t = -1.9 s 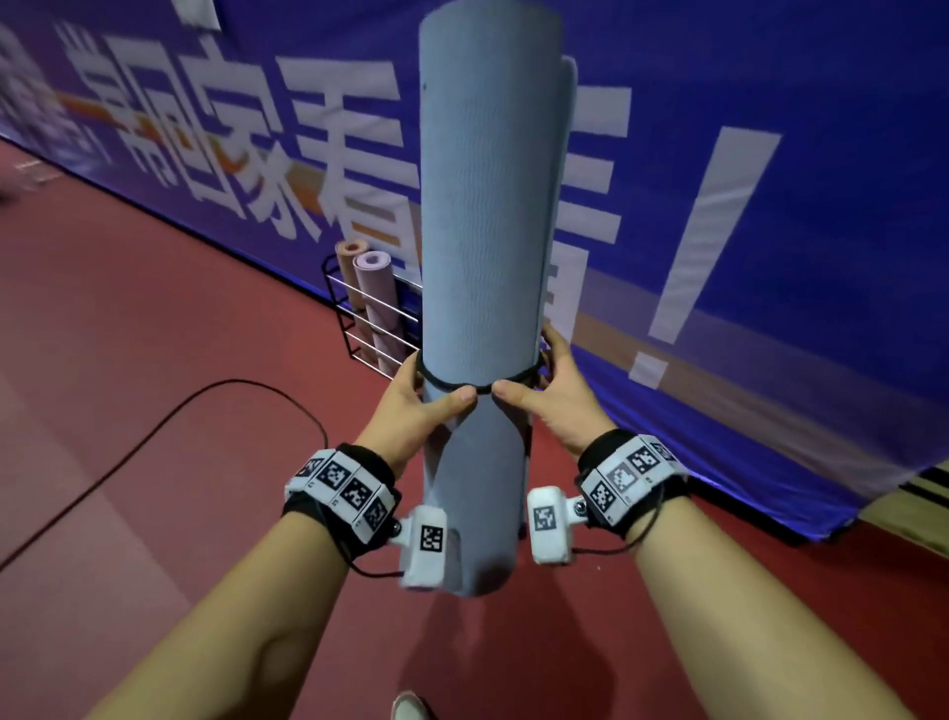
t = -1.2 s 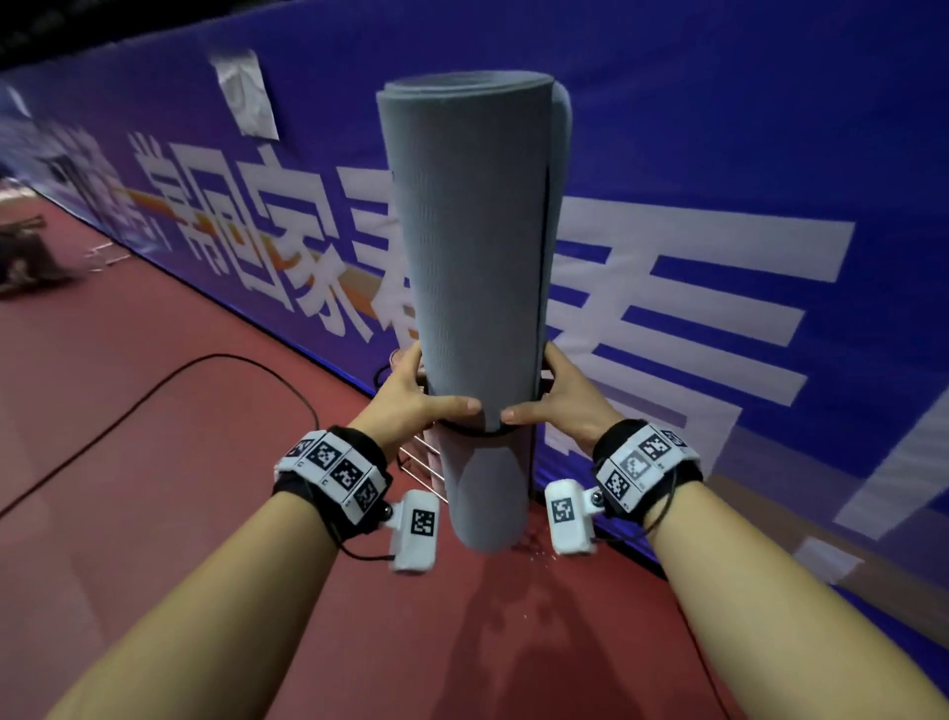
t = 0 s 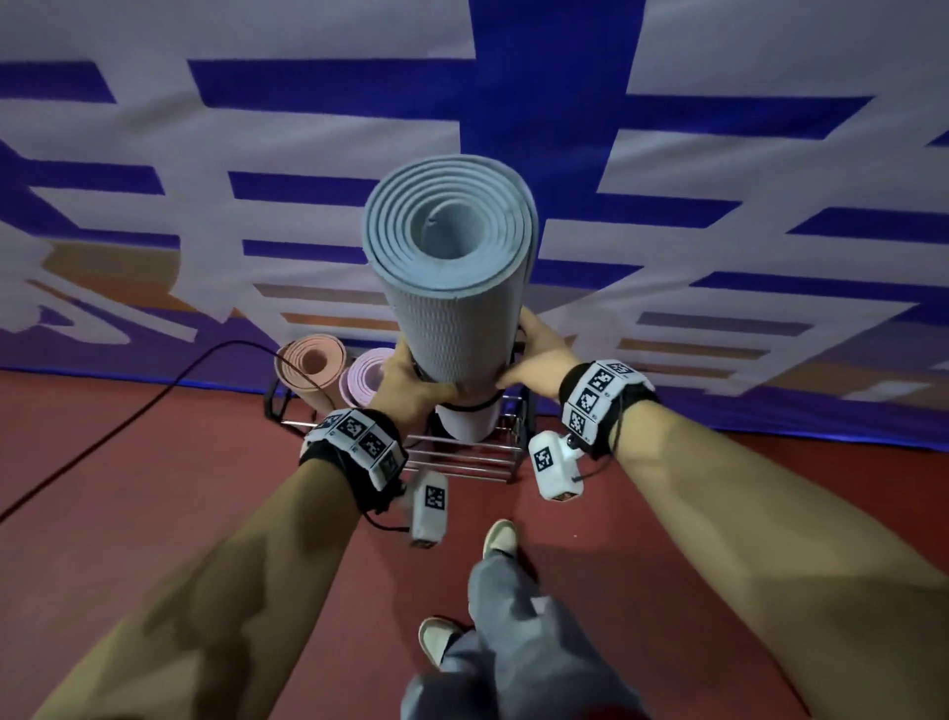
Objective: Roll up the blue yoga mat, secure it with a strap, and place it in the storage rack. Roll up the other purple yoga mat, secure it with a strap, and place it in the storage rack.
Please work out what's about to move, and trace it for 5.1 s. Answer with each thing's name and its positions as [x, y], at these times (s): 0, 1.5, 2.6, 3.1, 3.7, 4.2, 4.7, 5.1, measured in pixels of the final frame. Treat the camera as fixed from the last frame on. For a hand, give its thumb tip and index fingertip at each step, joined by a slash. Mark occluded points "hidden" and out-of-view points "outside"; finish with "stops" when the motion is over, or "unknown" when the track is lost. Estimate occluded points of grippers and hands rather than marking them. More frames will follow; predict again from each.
rolled blue yoga mat with black strap: [457, 304] [441, 376] [444, 383] [438, 381] [395, 452] hidden hidden hidden
left hand: [465, 400]/[438, 344] [434, 418]/[428, 383] [425, 412]/[417, 375] [408, 416]/[408, 389] [528, 256]/[524, 242] unknown
right hand: [501, 390]/[497, 311] [460, 420]/[465, 376] [442, 387]/[476, 372] [441, 385]/[469, 367] [631, 254]/[697, 232] unknown

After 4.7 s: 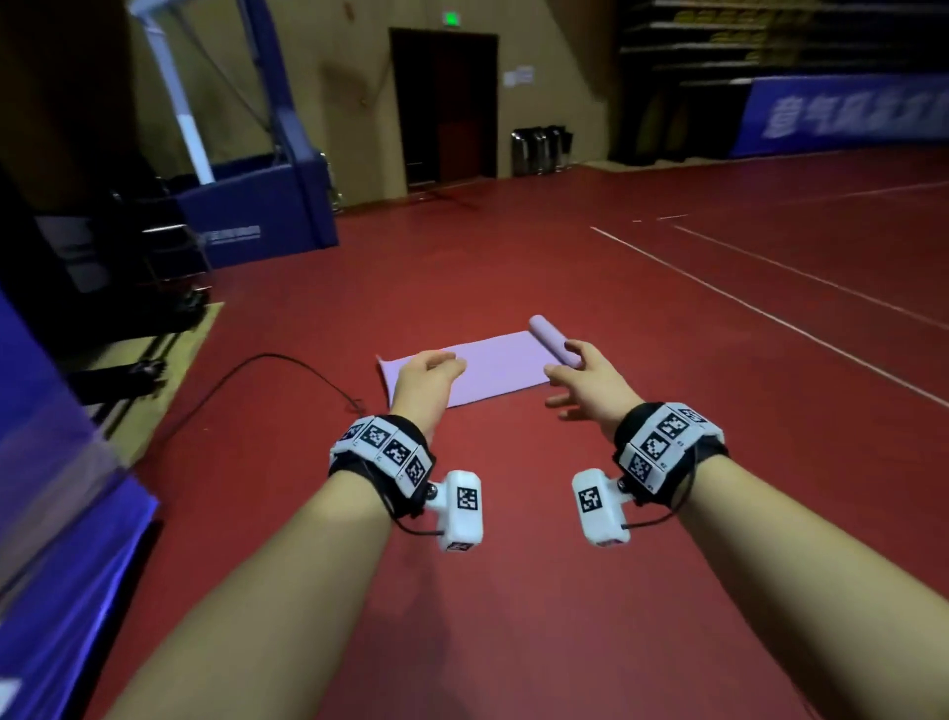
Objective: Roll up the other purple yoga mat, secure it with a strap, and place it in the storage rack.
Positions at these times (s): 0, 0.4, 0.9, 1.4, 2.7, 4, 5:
purple yoga mat: [483, 367] [483, 367] [483, 367] [483, 367] [483, 367] [483, 367] [543, 367]
left hand: [461, 364]/[458, 358] [539, 312]/[536, 310] [559, 241]/[560, 241] [589, 208]/[588, 208] [565, 205]/[562, 205] [551, 324]/[549, 329] [574, 339]/[570, 346]
right hand: [545, 367]/[560, 342] [593, 319]/[603, 306] [609, 245]/[620, 242] [627, 207]/[633, 205] [585, 197]/[582, 198] [539, 313]/[539, 316] [564, 329]/[555, 334]

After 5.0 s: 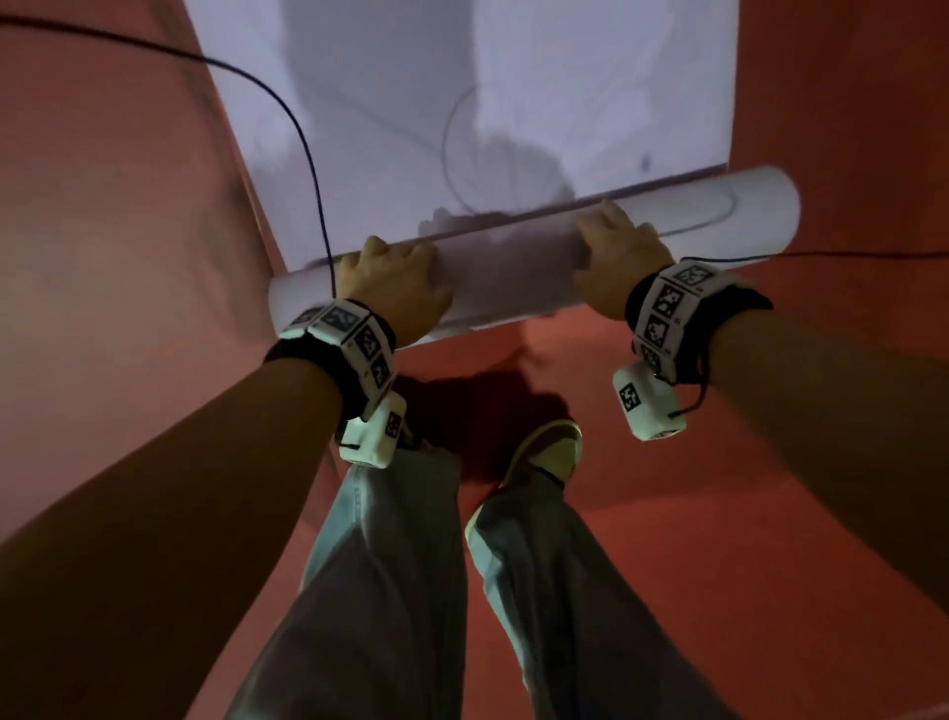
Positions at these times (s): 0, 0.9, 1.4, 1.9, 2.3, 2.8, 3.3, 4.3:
purple yoga mat: [497, 156] [504, 262] [513, 321] [506, 352] [495, 345] [504, 299] [506, 269] [512, 288]
left hand: [446, 288]/[429, 261] [469, 465]/[458, 429] [495, 555]/[486, 502] [511, 593]/[497, 549] [512, 590]/[517, 552] [505, 550]/[496, 532] [509, 548]/[507, 531] [508, 546]/[511, 538]
right hand: [579, 273]/[576, 218] [616, 457]/[618, 429] [615, 515]/[614, 458] [639, 573]/[634, 521] [615, 566]/[603, 529] [579, 505]/[583, 494] [581, 509]/[583, 496] [613, 516]/[614, 511]

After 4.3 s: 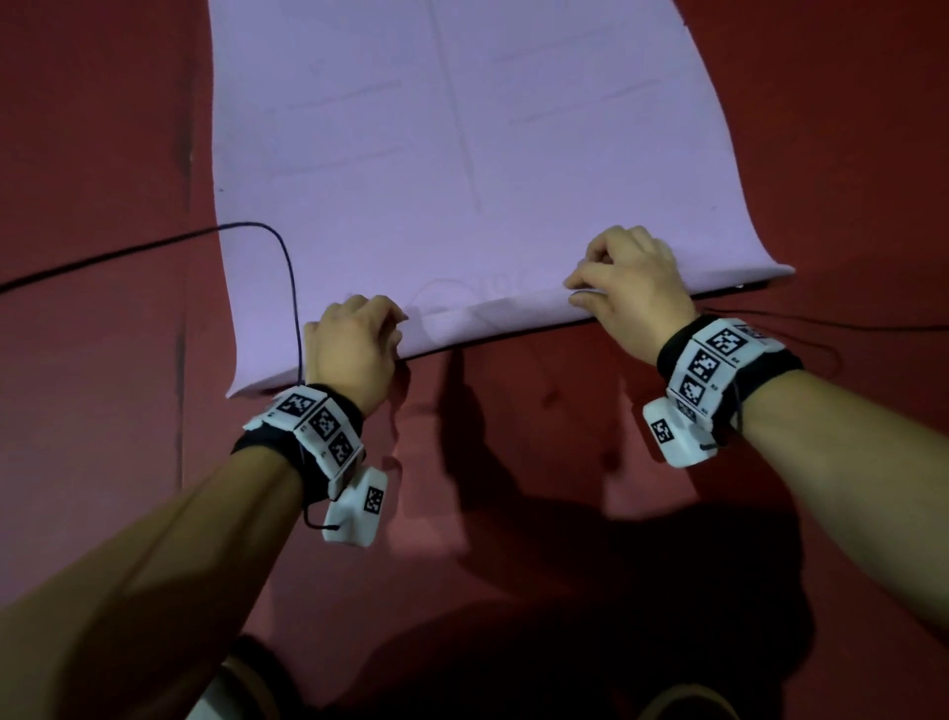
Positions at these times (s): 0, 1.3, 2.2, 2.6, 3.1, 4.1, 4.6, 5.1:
purple yoga mat: [474, 178] [478, 190] [482, 208] [482, 218] [485, 217] stops
left hand: [389, 333]/[399, 325] [407, 340]/[398, 320] [408, 355]/[412, 347] [407, 366]/[416, 380] [407, 367]/[398, 362] [395, 378]/[397, 354] [436, 370]/[409, 344] [428, 353]/[416, 344]
right hand: [576, 299]/[577, 291] [577, 300]/[573, 272] [587, 321]/[573, 309] [587, 332]/[579, 324] [586, 328]/[586, 320] [618, 327]/[588, 305] [570, 343]/[574, 295] [576, 326]/[575, 305]

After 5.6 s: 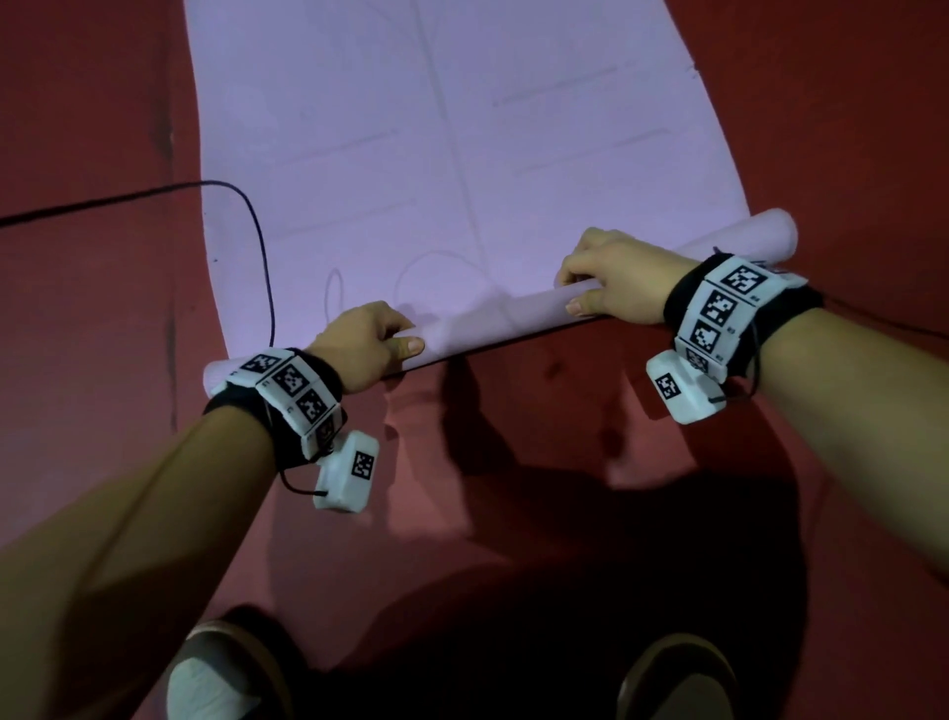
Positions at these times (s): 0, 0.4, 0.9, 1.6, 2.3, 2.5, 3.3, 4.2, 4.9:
purple yoga mat: [464, 190] [462, 193] [462, 188] [461, 179] [458, 174] [460, 172] [474, 206] [472, 206] [477, 196]
left hand: [416, 340]/[411, 341] [415, 324]/[408, 327] [418, 338]/[409, 317] [402, 333]/[417, 291] [465, 310]/[433, 289] [454, 312]/[429, 291] [470, 363]/[450, 355] [476, 354]/[469, 326] [474, 336]/[465, 308]
right hand: [567, 309]/[564, 293] [561, 290]/[561, 270] [564, 290]/[573, 281] [561, 277]/[553, 247] [551, 261]/[546, 242] [563, 282]/[559, 261] [534, 368]/[513, 331] [534, 355]/[509, 313] [539, 333]/[514, 296]

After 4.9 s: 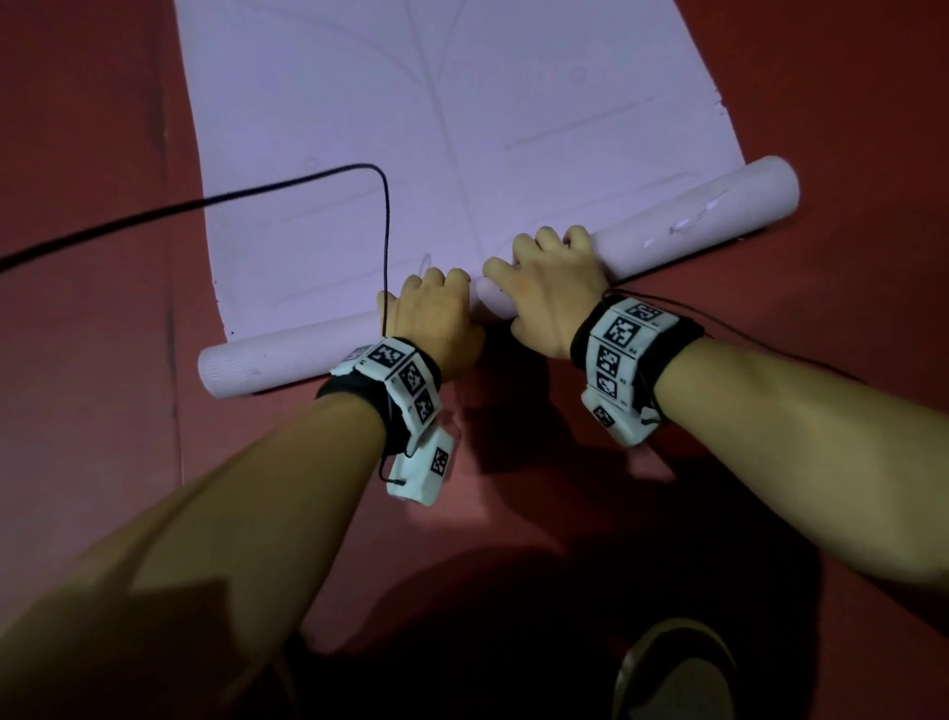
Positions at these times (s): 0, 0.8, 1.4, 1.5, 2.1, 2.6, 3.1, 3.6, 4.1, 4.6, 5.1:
purple yoga mat: [466, 178] [458, 161] [449, 166] [444, 168] [442, 197] [452, 223] [438, 181] [428, 171] [429, 188] [430, 189] [439, 202]
left hand: [466, 321]/[457, 293] [468, 309]/[456, 276] [463, 304]/[452, 255] [460, 302]/[452, 254] [425, 362]/[436, 295] [434, 393]/[438, 322] [441, 381]/[442, 324] [422, 391]/[434, 329] [436, 403]/[442, 349] [429, 394]/[430, 353] [434, 399]/[436, 343]
right hand: [533, 317]/[507, 280] [527, 299]/[501, 261] [523, 286]/[496, 236] [523, 288]/[500, 241] [504, 335]/[481, 294] [515, 365]/[490, 324] [515, 362]/[485, 315] [502, 363]/[474, 317] [517, 388]/[493, 336] [534, 387]/[505, 334] [520, 381]/[495, 328]

